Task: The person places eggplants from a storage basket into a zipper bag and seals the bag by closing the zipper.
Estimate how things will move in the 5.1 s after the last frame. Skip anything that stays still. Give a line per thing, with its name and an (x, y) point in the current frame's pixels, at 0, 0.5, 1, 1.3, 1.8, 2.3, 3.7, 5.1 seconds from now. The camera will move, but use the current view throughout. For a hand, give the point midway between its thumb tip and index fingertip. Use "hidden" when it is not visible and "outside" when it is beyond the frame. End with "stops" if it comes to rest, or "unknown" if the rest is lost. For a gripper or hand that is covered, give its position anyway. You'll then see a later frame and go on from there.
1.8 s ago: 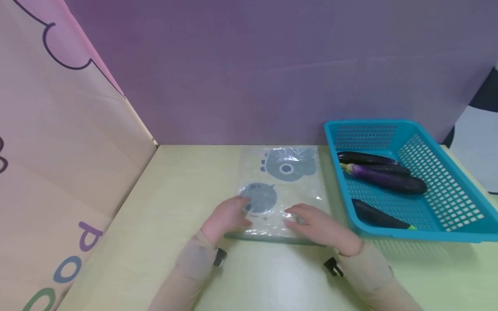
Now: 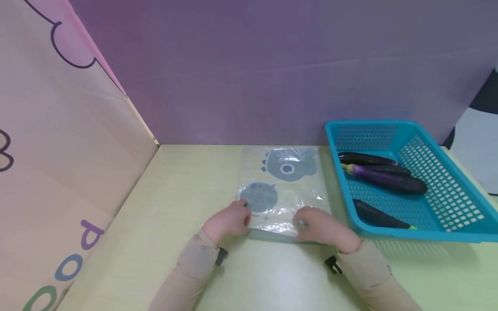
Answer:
clear zipper bag with blue cartoon print: (282, 194) (282, 192) (282, 189) (283, 187) (283, 185) (282, 184) stops
left hand: (247, 229) (247, 227) (252, 213) (253, 207) (252, 200) (250, 198) (261, 185) (259, 186)
right hand: (296, 230) (299, 232) (299, 223) (299, 217) (301, 206) (301, 199) (304, 190) (298, 188)

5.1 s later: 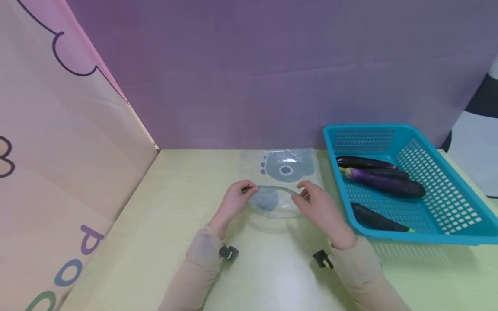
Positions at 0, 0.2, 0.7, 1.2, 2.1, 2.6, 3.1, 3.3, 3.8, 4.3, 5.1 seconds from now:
right hand: (297, 192) (297, 191) (305, 191) (317, 187) (342, 186) (353, 184) (366, 189) (370, 190) (373, 191) (361, 198) (361, 212)

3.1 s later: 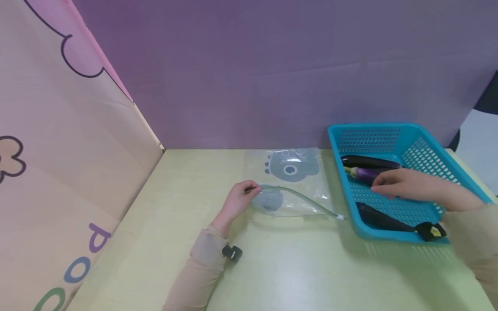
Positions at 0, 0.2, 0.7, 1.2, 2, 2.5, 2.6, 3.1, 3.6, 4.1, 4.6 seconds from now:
small dark eggplant with bright green stem: (383, 220) (383, 220) (383, 220) (383, 220) (383, 220) (383, 221) (383, 221) (383, 222) (381, 220) (378, 204) (375, 182)
right hand: (371, 189) (376, 189) (378, 190) (366, 198) (366, 212) (371, 211) (371, 211) (371, 210) (370, 208) (372, 186) (379, 165)

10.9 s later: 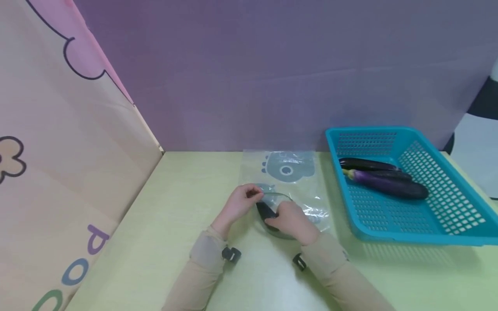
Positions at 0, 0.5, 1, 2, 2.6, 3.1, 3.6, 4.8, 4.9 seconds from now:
small dark eggplant with bright green stem: (266, 213) (264, 209) (257, 196) (254, 181) stops
right hand: (271, 221) (268, 217) (255, 204) (254, 191) (254, 193) (254, 195) (252, 194) (254, 197) (254, 199)

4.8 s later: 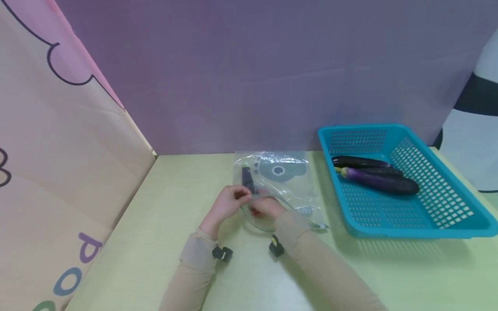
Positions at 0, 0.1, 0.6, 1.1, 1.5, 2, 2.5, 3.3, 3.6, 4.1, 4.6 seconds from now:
right hand: (249, 198) (249, 200) (257, 215) (261, 218) (270, 217) (276, 214) (282, 215) (291, 208) (300, 201) (316, 189) (335, 178)

